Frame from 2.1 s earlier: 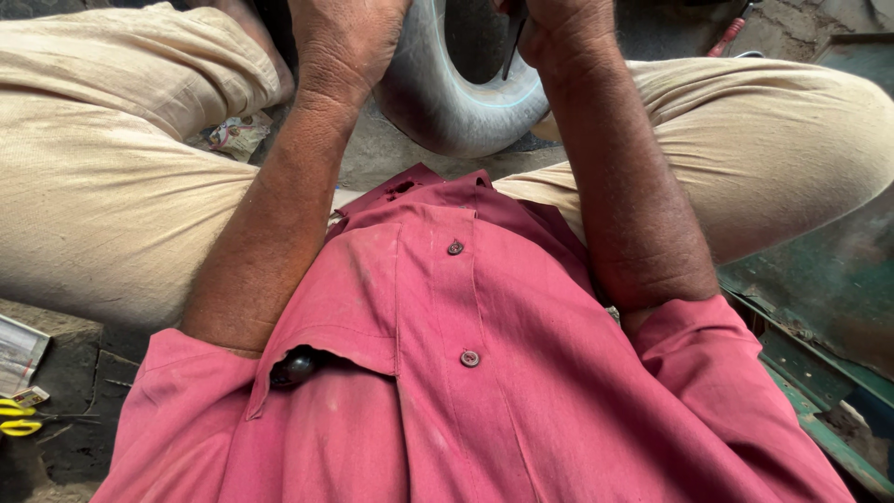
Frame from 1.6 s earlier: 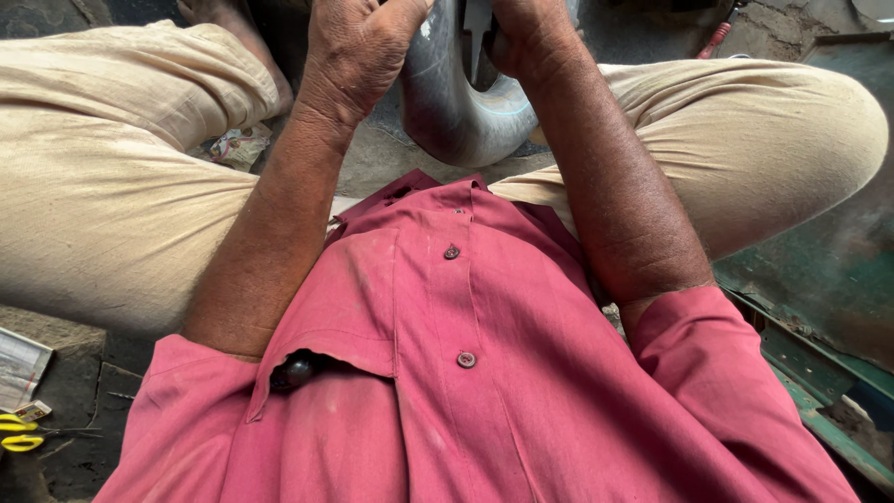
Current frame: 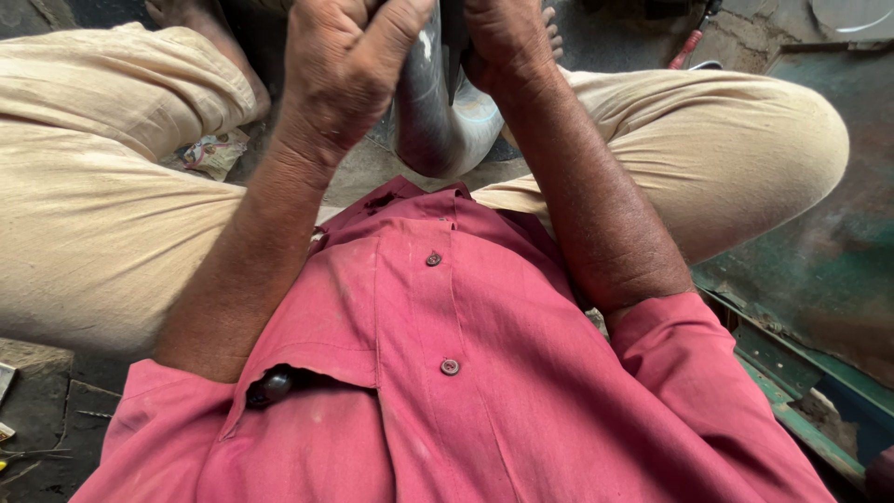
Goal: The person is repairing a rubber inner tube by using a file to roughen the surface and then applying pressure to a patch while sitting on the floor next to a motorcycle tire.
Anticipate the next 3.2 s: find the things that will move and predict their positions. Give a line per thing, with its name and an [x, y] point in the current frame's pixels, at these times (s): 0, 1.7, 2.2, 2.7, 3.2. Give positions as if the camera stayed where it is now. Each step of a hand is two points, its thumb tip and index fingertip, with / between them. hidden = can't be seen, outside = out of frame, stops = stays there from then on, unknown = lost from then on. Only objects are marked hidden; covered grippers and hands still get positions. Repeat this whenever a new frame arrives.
left hand: outside/[405, 52] [440, 37]/[412, 3] [428, 10]/[415, 17] outside/[412, 41] [439, 4]/[421, 21]

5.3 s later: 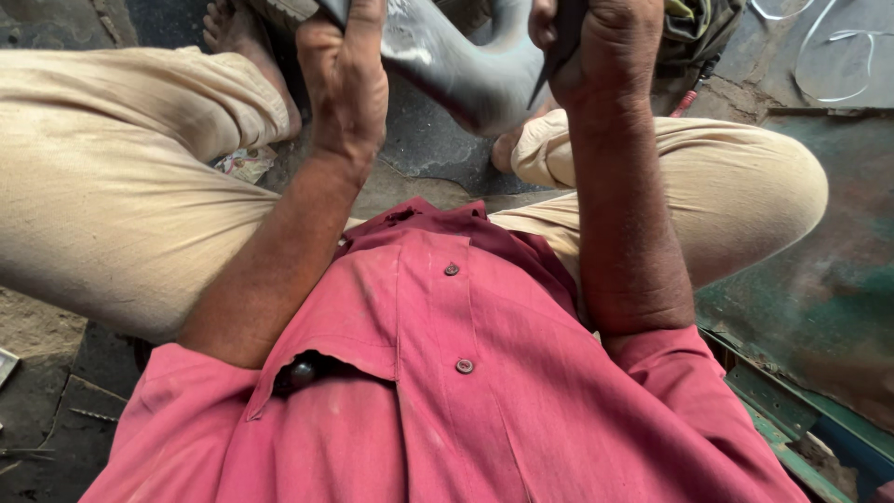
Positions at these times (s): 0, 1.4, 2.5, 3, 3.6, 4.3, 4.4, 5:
grey rubber inner tube: [472, 73] outside [441, 34] [440, 34] [439, 29] [461, 27] [455, 33] [449, 22]
flat metal file: [562, 42] outside outside [467, 17] [456, 38] [444, 64] [445, 62] [436, 37]
left hand: outside/[367, 63] outside/[414, 44] [420, 18]/[412, 37] [422, 32]/[411, 44] [412, 30]/[412, 41] [410, 36]/[411, 45] [401, 42]/[406, 47] [407, 45]/[416, 48]
right hand: outside [419, 14]/outside outside [458, 45]/outside [459, 86]/[465, 12] [469, 144]/[468, 76] [450, 104]/[448, 44] [444, 89]/[450, 16]

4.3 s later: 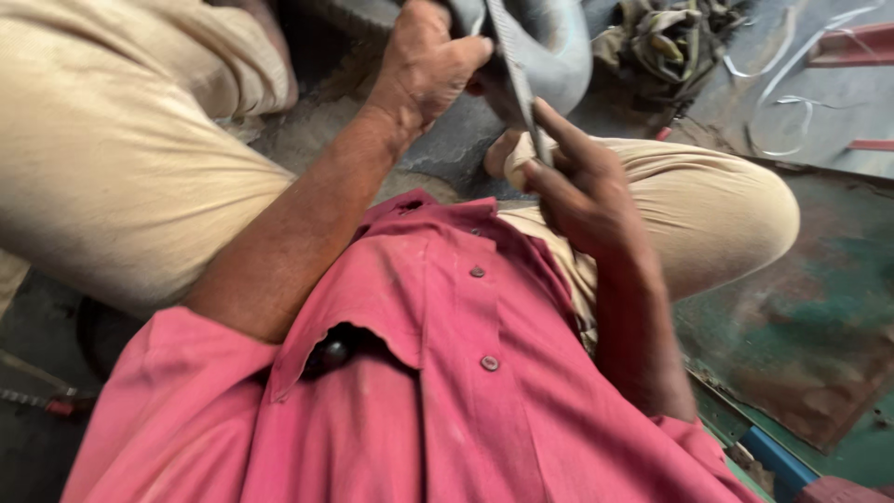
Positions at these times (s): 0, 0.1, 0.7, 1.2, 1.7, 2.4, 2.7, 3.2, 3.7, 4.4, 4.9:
grey rubber inner tube: [538, 49] [531, 54] [529, 42] [492, 61] [501, 59] [506, 35] [501, 36] [498, 35] [516, 53] [507, 54] [506, 58]
flat metal file: [517, 81] [511, 78] [511, 52] [536, 28] [564, 34] [556, 39] [531, 38] [548, 33] [583, 57] [592, 31] [582, 20]
left hand: [484, 45]/[482, 53] [474, 48]/[476, 54] [480, 52]/[487, 57] [470, 55]/[465, 69] [484, 55]/[486, 63] [502, 70]/[492, 84] [499, 68]/[487, 88] [498, 66]/[495, 77] [486, 42]/[480, 47] [468, 13]/[454, 41] [465, 13]/[451, 33]
right hand: [527, 165]/[534, 98] [508, 120]/[516, 61] [509, 105]/[527, 35] [525, 61]/[540, 4] [519, 43]/[524, 14] [518, 39]/[536, 21] [515, 39]/[532, 27] [527, 39]/[532, 34] [564, 17]/[559, 39] [566, 15]/[571, 16] [550, 20]/[567, 8]

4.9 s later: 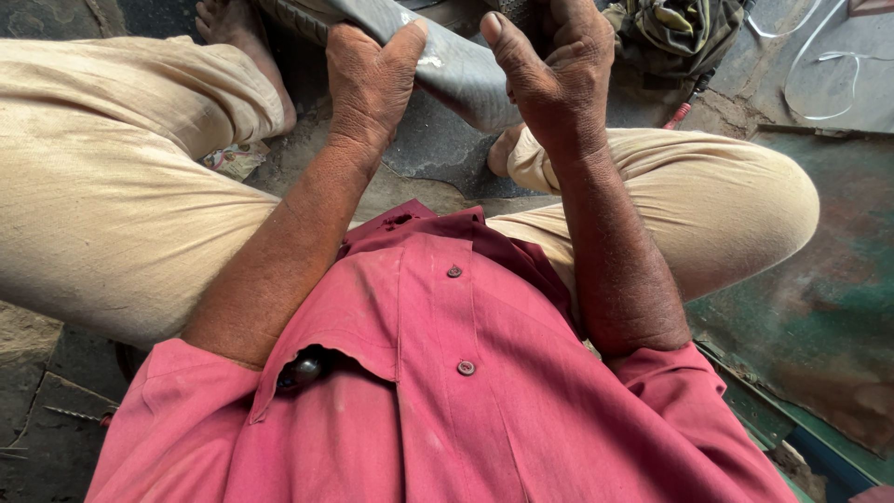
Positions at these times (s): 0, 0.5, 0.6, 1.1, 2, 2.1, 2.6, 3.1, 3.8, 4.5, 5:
grey rubber inner tube: [458, 67] [468, 83] [477, 77] outside outside stops
flat metal file: [524, 17] [579, 48] [592, 44] outside [439, 9] [442, 7] [455, 17] [448, 32] [464, 19] [450, 6] [416, 7]
left hand: [418, 30]/[411, 52] [411, 24]/[402, 65] [412, 9]/[403, 52] outside outside outside outside outside outside [456, 35]/[437, 2] [424, 8]/[423, 20]
right hand: [489, 23]/[507, 8] outside outside outside [455, 91]/[467, 50] [455, 86]/[468, 37] [459, 89]/[476, 36] [457, 95]/[472, 43] [466, 87]/[480, 37] [458, 86]/[473, 39] [452, 99]/[463, 50]

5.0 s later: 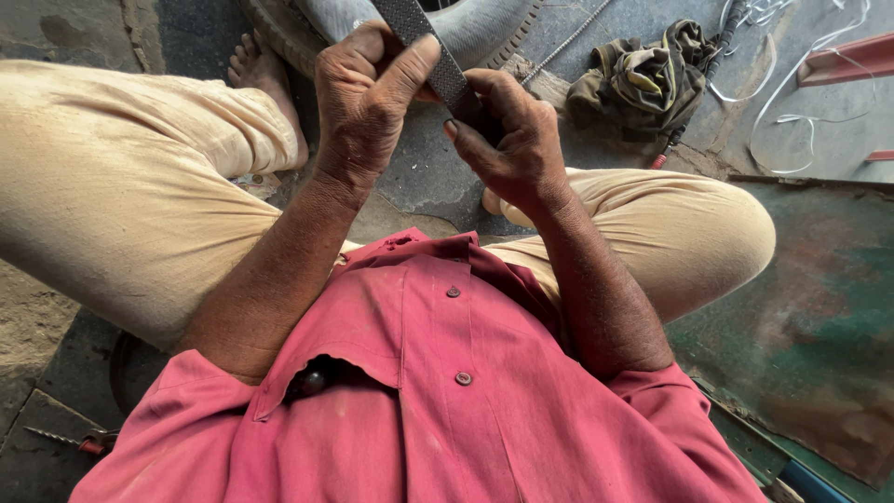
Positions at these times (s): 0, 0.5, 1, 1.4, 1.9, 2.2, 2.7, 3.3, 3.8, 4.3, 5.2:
flat metal file: [423, 49] [392, 42] [397, 31] [377, 18] outside outside outside [6, 278] [54, 314] [98, 300] [100, 275]
left hand: [430, 48]/[429, 59] outside/[343, 1] [419, 38]/[430, 40] outside outside [460, 21]/outside outside [19, 260]/[40, 279] [63, 299]/[65, 313] [113, 284]/[108, 302] outside
right hand: [450, 126]/[461, 85] [446, 137]/[456, 95] [448, 131]/[461, 88] [452, 120]/[463, 90] [483, 93]/[466, 69] [513, 106]/[467, 80] [481, 63]/[468, 44] [422, 53]/[416, 52] [412, 40]/[412, 38] [403, 52]/[395, 55] outside

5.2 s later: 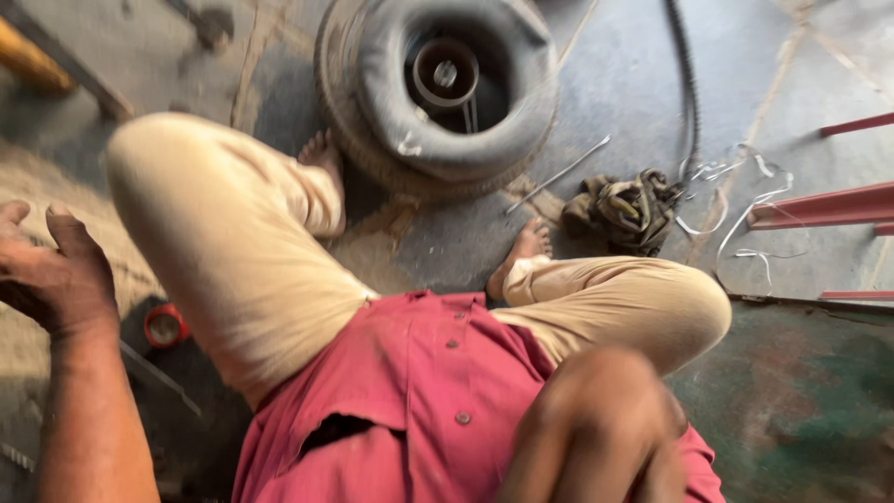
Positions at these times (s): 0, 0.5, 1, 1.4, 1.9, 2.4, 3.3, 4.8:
grey rubber inner tube: [450, 151] [450, 151] [450, 151] [450, 151] [450, 151] [431, 144] [425, 165] [435, 129]
left hand: [62, 244]/[40, 233] [445, 200]/[442, 176] [505, 241]/[502, 227] [501, 245]/[493, 237] [463, 229]/[455, 221] [363, 81]/[320, 61] [374, 89]/[321, 69] [381, 89]/[360, 99]
right hand: outside outside outside outside outside [498, 89]/[530, 92] [499, 101]/[542, 101] [512, 107]/[536, 91]

